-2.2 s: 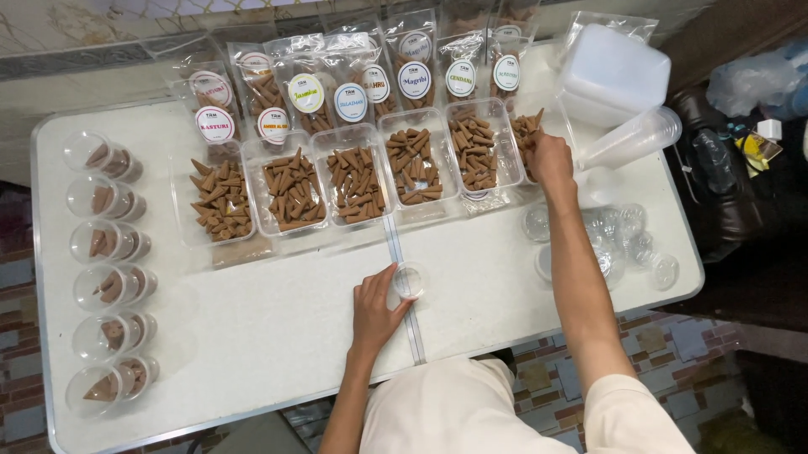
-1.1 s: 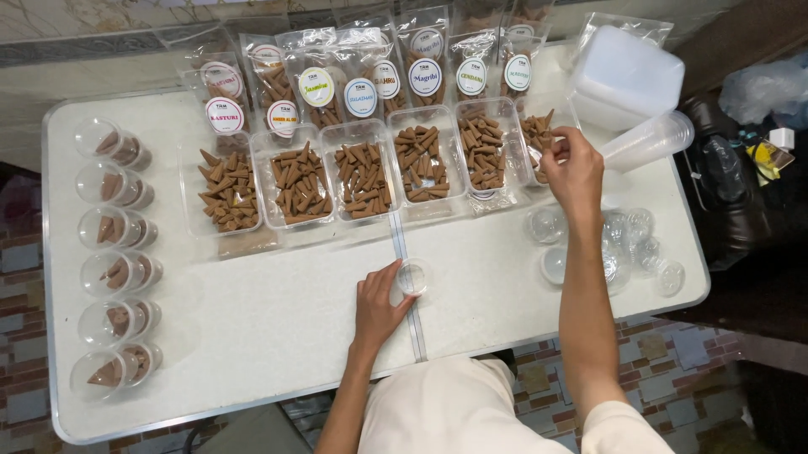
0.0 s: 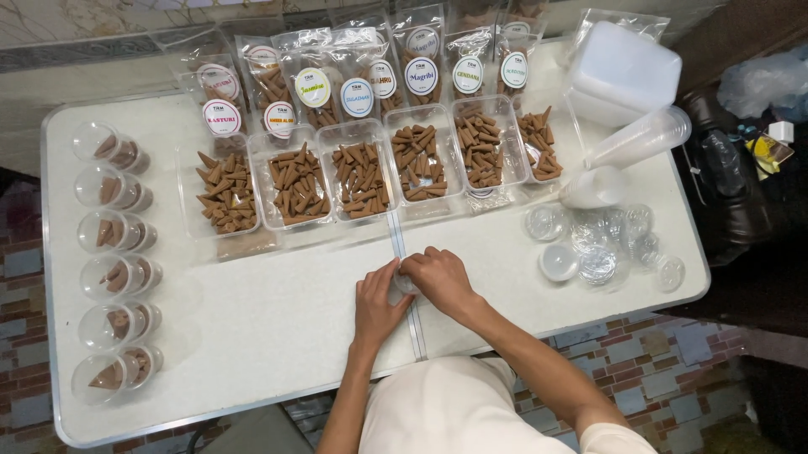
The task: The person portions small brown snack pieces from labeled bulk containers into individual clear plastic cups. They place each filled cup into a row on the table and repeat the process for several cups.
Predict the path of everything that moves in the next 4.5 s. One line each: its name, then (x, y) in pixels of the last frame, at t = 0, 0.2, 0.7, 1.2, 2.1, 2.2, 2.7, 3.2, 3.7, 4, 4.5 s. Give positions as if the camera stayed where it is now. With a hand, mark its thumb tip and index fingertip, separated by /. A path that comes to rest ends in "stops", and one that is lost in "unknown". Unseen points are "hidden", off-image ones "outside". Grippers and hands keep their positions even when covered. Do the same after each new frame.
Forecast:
small brown cone piece: (427, 251) (406, 270) stops
right hand: (416, 273)/(407, 271) (453, 235)/(447, 227) (541, 157)/(539, 149) (535, 151)/(537, 148) (420, 278)/(412, 275) (420, 278)/(413, 276) (415, 280)/(413, 278) stops

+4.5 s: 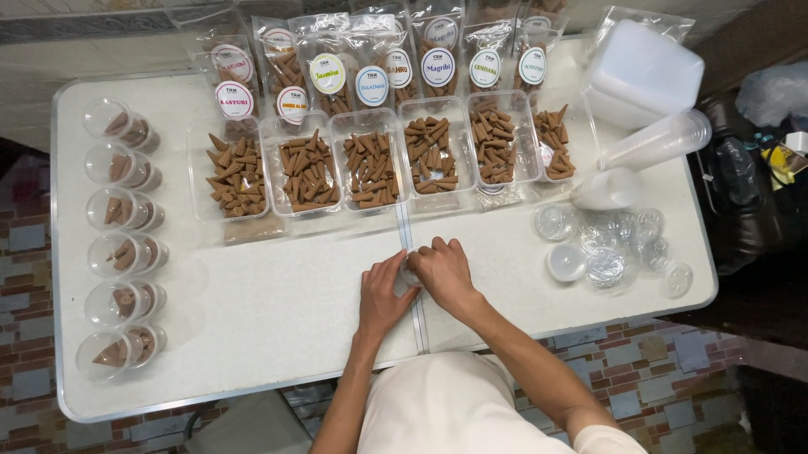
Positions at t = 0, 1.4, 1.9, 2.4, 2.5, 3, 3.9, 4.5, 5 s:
small brown cone piece: hidden hidden (566, 135) (413, 270) (411, 270) hidden hidden (416, 273) (416, 273)
right hand: (418, 269)/(416, 267) (561, 160)/(562, 155) (569, 137)/(568, 132) (423, 274)/(420, 272) (421, 277)/(419, 274) (424, 280)/(422, 277) (429, 281)/(422, 281) (571, 168)/(562, 164) (568, 169)/(554, 169)

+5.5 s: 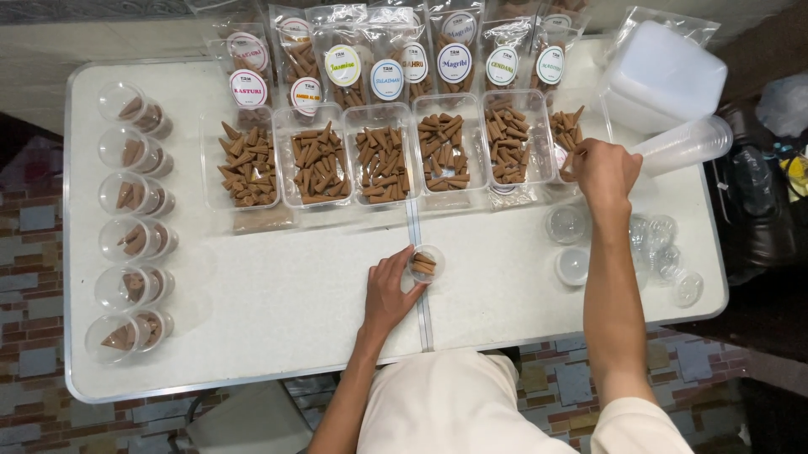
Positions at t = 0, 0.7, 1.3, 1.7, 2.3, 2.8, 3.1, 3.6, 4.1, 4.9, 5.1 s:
small brown cone piece: (574, 151) (452, 247) (419, 262) (418, 262) (427, 260) (427, 260) (427, 260) (427, 260) (427, 260) hidden hidden
small brown cone piece: hidden hidden hidden hidden hidden hidden hidden hidden (565, 145) (423, 264) (421, 263)
right hand: (581, 161)/(576, 158) (459, 247)/(460, 238) (432, 268)/(425, 262) (432, 264)/(428, 261) (439, 260)/(430, 242) (459, 238)/(459, 226) (568, 166)/(569, 160) (564, 168)/(557, 162) (574, 154)/(568, 148) (431, 273)/(421, 268) (432, 275)/(428, 272)

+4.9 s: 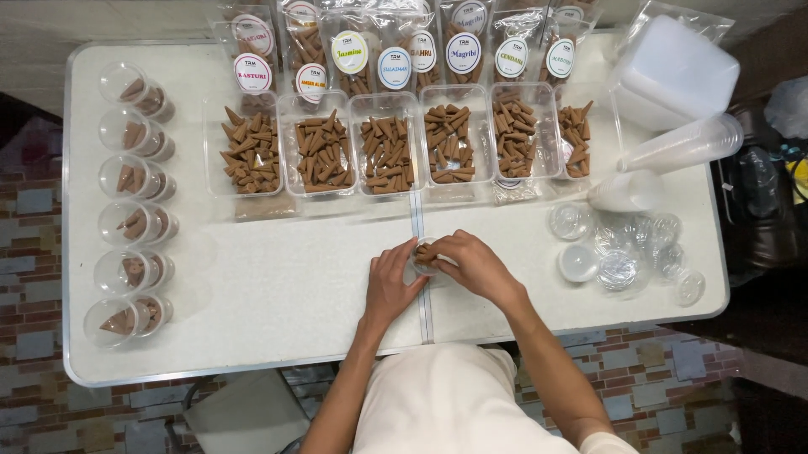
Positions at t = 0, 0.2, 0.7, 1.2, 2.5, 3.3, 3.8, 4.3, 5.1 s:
right hand: (434, 264)/(424, 259) (434, 266)/(430, 264) (435, 264)/(432, 261) (446, 257)/(441, 253) (573, 159)/(571, 151) (429, 259)/(424, 245) (425, 265)/(423, 260) (438, 259)/(433, 251) (576, 253)/(585, 242)

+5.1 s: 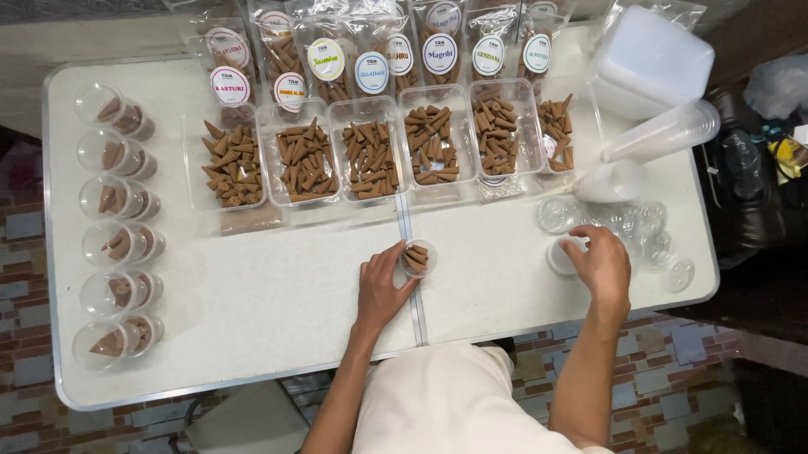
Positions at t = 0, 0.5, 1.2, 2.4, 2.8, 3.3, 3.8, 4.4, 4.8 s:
small clear plastic cup: (417, 259) (417, 259) (417, 259) (414, 260) (415, 260) (415, 258) (417, 257) (378, 239) (73, 109)
clear round plastic lid: (564, 255) (563, 257) (567, 255) (412, 257) (413, 258) (412, 258) (414, 256) (375, 238) (68, 106)
left hand: (421, 277)/(403, 241) (422, 277)/(404, 241) (421, 277)/(403, 241) (422, 277)/(402, 240) (420, 276)/(403, 241) (422, 277)/(405, 241) (417, 274)/(412, 243) (382, 253)/(364, 225) (112, 123)/(41, 104)
right hand: (564, 246)/(573, 235) (553, 272)/(564, 243) (554, 266)/(570, 240) (411, 278)/(411, 244) (412, 278)/(413, 241) (411, 280)/(419, 236) (419, 276)/(425, 241) (431, 271)/(440, 234) (431, 267)/(431, 243)

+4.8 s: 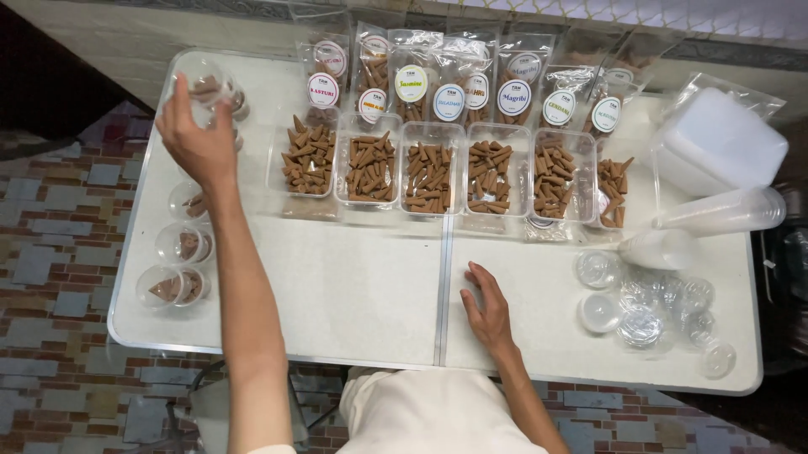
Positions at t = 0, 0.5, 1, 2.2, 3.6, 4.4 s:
small clear plastic cup: (202, 84) (197, 68) (200, 73) (208, 72) stops
clear round plastic lid: (201, 82) (196, 65) (198, 70) (205, 69) stops
small clear plastic cup: hidden hidden hidden hidden (558, 280) (452, 279)
left hand: (228, 102)/(184, 76) (218, 79)/(179, 54) (223, 87)/(156, 52) (422, 266)/(415, 248) (423, 269)/(417, 250) (441, 290)/(432, 255)
right hand: (465, 291)/(470, 268) (468, 290)/(464, 276) (468, 288)/(464, 275) (577, 263)/(583, 251) (555, 269)/(550, 260) (579, 235)/(575, 222)

